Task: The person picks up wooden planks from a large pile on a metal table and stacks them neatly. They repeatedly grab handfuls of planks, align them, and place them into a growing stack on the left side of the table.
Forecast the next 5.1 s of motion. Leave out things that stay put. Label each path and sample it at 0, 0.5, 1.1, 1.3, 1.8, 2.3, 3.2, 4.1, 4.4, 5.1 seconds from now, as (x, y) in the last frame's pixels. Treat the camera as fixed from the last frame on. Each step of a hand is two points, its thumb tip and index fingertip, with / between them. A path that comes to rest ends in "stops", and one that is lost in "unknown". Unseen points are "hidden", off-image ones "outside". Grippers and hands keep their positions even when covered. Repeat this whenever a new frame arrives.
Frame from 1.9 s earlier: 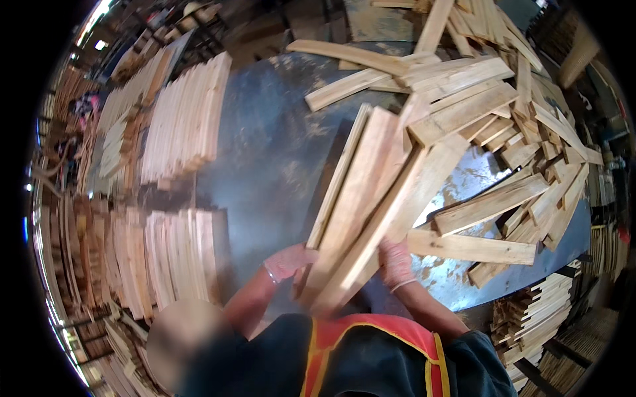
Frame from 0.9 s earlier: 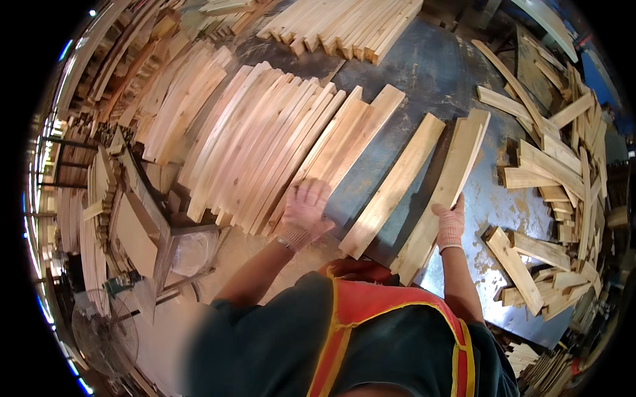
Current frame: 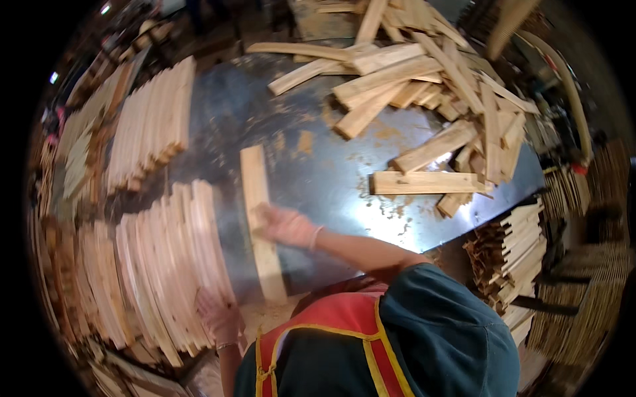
bunch of pale planks: (260, 220) (260, 211) (328, 206) (280, 224) (226, 240) (242, 214) (242, 214) hidden hidden hidden
pale wooden plank: (492, 129) (485, 123) (335, 191) hidden hidden hidden hidden hidden hidden hidden
pale wooden plank: (434, 147) (434, 147) (434, 147) (434, 147) (420, 145) (425, 26) (365, 14) stops
pale wooden plank: hidden hidden (406, 67) (406, 67) (406, 67) (406, 67) (357, 82) (224, 244) (232, 230) hidden
long wooden plank: (449, 69) (449, 69) (449, 69) (449, 69) (449, 69) (449, 69) (403, 131) (234, 236) (242, 228) hidden
pale wooden plank: hidden hidden hidden hidden hidden hidden (378, 79) (378, 79) (378, 79) (337, 86)
tan wooden plank: hidden hidden hidden hidden hidden hidden (445, 81) (445, 81) (439, 106) (377, 133)
left hand: (228, 301)/(202, 289) (271, 263)/(240, 248) (327, 244)/(320, 234) (286, 270)/(278, 264) (260, 265)/(230, 246) (320, 170)/(303, 142) (346, 137)/(333, 136) (281, 268)/(252, 250) (329, 172)/(314, 139) (333, 140)/(315, 125)
right hand: (265, 231)/(262, 211) (482, 152)/(495, 144) (322, 225)/(321, 221) (346, 222)/(345, 210) (414, 141)/(418, 148) (442, 55)/(443, 52) (399, 150)/(400, 134) (306, 187)/(299, 176) (443, 118)/(435, 90) (418, 145)/(412, 134)

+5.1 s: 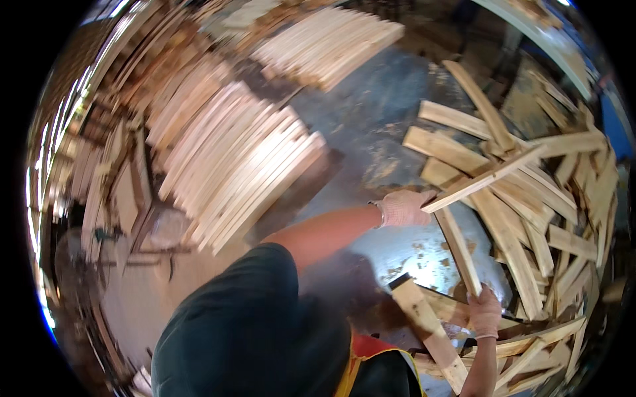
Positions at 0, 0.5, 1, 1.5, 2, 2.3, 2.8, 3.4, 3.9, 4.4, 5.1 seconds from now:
pale wooden plank: (484, 179) (310, 199) hidden hidden hidden hidden hidden hidden hidden hidden hidden
tan wooden plank: (460, 253) (318, 233) hidden hidden hidden hidden hidden hidden hidden hidden hidden
bundle of aligned planks: hidden (251, 199) (261, 203) (273, 208) (266, 209) (263, 214) (285, 203) (344, 126) (380, 65) stops
pinkish wooden plank: hidden hidden (291, 178) (299, 182) (295, 196) (303, 152) (285, 170) (285, 170) hidden hidden hidden
pale wooden plank: hidden hidden hidden hidden hidden hidden hidden hidden hidden (464, 216) (318, 186)
tan wooden plank: hidden hidden hidden hidden hidden hidden hidden hidden hidden (435, 236) (397, 233)
left hand: (422, 218)/(428, 189) (261, 260)/(262, 240) (212, 229)/(221, 230) (255, 253)/(246, 229) (265, 247)/(256, 229) (237, 191)/(238, 192) (255, 219)/(251, 211) (318, 143)/(312, 123) (356, 83)/(352, 70) (308, 203)/(323, 174) (267, 222)/(280, 198)
right hand: (472, 299)/(481, 286) (326, 233)/(337, 231) (284, 222)/(304, 211) (313, 182)/(322, 157) (284, 138)/(292, 123) (343, 169)/(359, 147) (297, 241)/(323, 237) (342, 161)/(362, 163) (383, 97)/(399, 94) (444, 233)/(467, 210) (434, 247)/(439, 245)

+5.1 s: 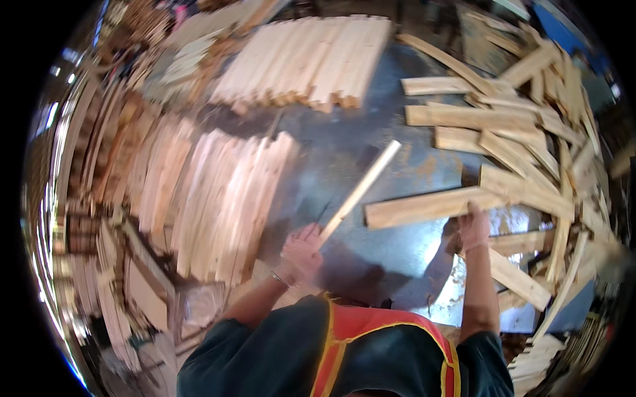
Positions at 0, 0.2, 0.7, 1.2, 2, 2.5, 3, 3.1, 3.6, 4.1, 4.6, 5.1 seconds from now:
pale wooden plank: (356, 197) (271, 205) (265, 211) (265, 211) hidden hidden hidden hidden hidden hidden hidden hidden
tan wooden plank: (432, 206) (367, 238) (348, 217) (351, 220) (214, 205) hidden hidden hidden hidden hidden hidden hidden
yellowish wooden plank: (527, 194) (527, 194) (412, 181) (406, 212) (266, 221) (278, 214) hidden hidden hidden hidden hidden hidden
pair of yellowish planks: hidden hidden hidden (515, 186) (507, 193) (503, 198) (487, 240) (479, 237) (460, 222) (332, 247) (284, 238) hidden
tan wooden plank: hidden hidden hidden hidden hidden (563, 235) (563, 235) (563, 235) (561, 227) (348, 239) (291, 238) hidden
long tan plank: hidden hidden hidden hidden hidden hidden (584, 221) (584, 221) (584, 221) (584, 221) (584, 221) (538, 243)
left hand: (316, 254)/(317, 226) (264, 255)/(256, 232) (324, 255)/(314, 222) (351, 244)/(359, 232) (213, 231)/(210, 220) (277, 258)/(270, 230) (435, 277)/(444, 234) (449, 289)/(463, 247) (399, 249)/(401, 213) (329, 292)/(334, 270) (315, 288)/(301, 257) (440, 221)/(456, 186)
right hand: (470, 203)/(472, 200) (398, 232)/(400, 226) (425, 196)/(428, 169) (401, 218)/(404, 218) (289, 233)/(297, 218) (477, 206)/(479, 169) (477, 229)/(480, 211) (528, 225)/(541, 212) (550, 238)/(548, 228) (336, 296)/(346, 274) (330, 272)/(332, 247) (504, 298)/(515, 279)

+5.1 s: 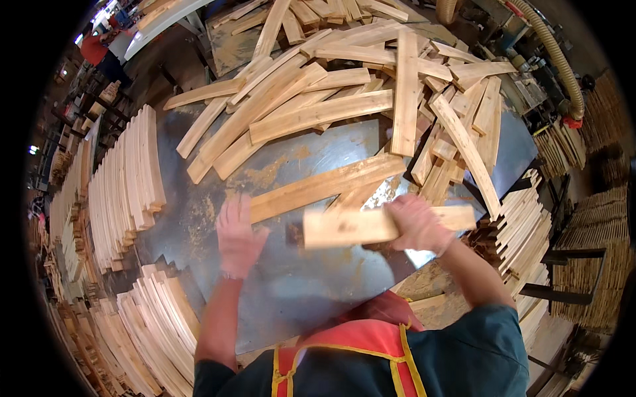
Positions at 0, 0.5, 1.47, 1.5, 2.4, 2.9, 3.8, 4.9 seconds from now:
long tan plank: (328, 186) (323, 217) (174, 359) (172, 354) hidden hidden hidden hidden
long pale plank: (469, 154) (452, 168) (211, 325) (209, 322) hidden hidden hidden hidden
pinkish wooden plank: (405, 91) (405, 91) (405, 91) (405, 91) (273, 216) (248, 255) (196, 337) hidden
pale wooden plank: hidden hidden hidden hidden (368, 75) (299, 179) (212, 322) hidden
pale wooden plank: hidden hidden hidden hidden (315, 124) (315, 124) (315, 124) (253, 259)
yellowish wooden plank: hidden hidden hidden hidden hidden hidden (412, 142) (287, 245)
left hand: (267, 235)/(248, 200) (291, 278)/(278, 247) (230, 350)/(207, 346) (233, 349)/(210, 344) (285, 254)/(263, 245) (260, 286)/(258, 286) (247, 341)/(215, 336) (283, 318)/(273, 302)
right hand: (399, 233)/(393, 207) (447, 179)/(450, 148) (227, 237)/(234, 212) (249, 210)/(259, 187) (365, 84)/(371, 54) (314, 215)/(316, 176) (223, 311)/(220, 295) (287, 227)/(287, 212)

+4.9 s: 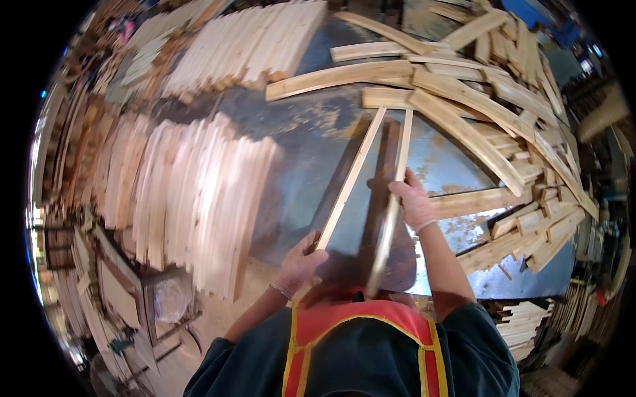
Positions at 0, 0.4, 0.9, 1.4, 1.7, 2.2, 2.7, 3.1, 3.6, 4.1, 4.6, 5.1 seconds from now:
pale wooden plank: (348, 187) (251, 205) (252, 214) hidden hidden hidden hidden hidden hidden hidden hidden hidden
yellowish wooden plank: (394, 198) (261, 206) (262, 216) hidden hidden hidden hidden hidden hidden hidden hidden hidden
knotty wooden plank: hidden hidden (488, 167) (401, 176) (510, 74) (506, 174) (482, 176) (378, 205) (273, 210) (276, 217) hidden hidden
tan wooden plank: (467, 96) (467, 96) (467, 96) (467, 96) (467, 96) (397, 70) (390, 106) (351, 176) (263, 208) (266, 216) hidden hidden
brownish wooden plank: (475, 202) (475, 202) (476, 210) (450, 228) (450, 228) (450, 228) (450, 228) (450, 228) (450, 228) (423, 232) (299, 218) (236, 259)
long pale plank: hidden hidden hidden hidden hidden hidden hidden (487, 111) (487, 111) (487, 111) (446, 145) (259, 242)
left hand: (324, 254)/(321, 234) (270, 275)/(249, 250) (340, 254)/(335, 219) (350, 235)/(343, 201) (342, 253)/(337, 221) (348, 253)/(340, 224) (374, 175)/(353, 138) (331, 256)/(329, 228) (281, 276)/(262, 248) (366, 269)/(368, 234) (319, 264)/(312, 249) (239, 277)/(223, 274)
right hand: (393, 185)/(396, 174) (270, 215)/(279, 200) (414, 225)/(407, 198) (436, 216)/(438, 198) (516, 99)/(515, 102) (396, 133)/(406, 113) (470, 176)/(488, 157) (373, 212)/(389, 186) (347, 239)/(344, 208) (428, 178)/(439, 150) (450, 180)/(455, 159) (292, 277)/(286, 249)

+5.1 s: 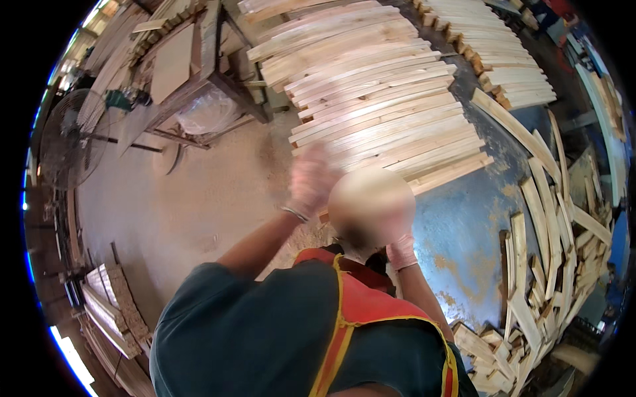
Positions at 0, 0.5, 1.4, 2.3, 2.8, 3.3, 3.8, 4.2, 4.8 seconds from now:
wide bundle of aligned planks: (407, 159) (432, 187) (569, 161) (402, 144) (431, 159) (472, 110) (486, 16) (492, 26) (511, 43)
long yellowish plank: hidden hidden hidden hidden hidden hidden hidden (544, 181) (527, 223)
left hand: (335, 172)/(326, 154) (351, 215)/(342, 217) (525, 158)/(513, 84) (295, 109)/(299, 118) (357, 162)/(359, 142) (402, 140)/(406, 104) outside/(447, 0) outside (438, 160)/(471, 150)
right hand: (384, 223)/(396, 198) (458, 201)/(461, 194) (557, 222)/(565, 210) (404, 201)/(419, 185) (454, 201)/(451, 202) (471, 182)/(471, 181) (515, 45)/(511, 50) (483, 73)/(497, 80) (493, 212)/(506, 208)

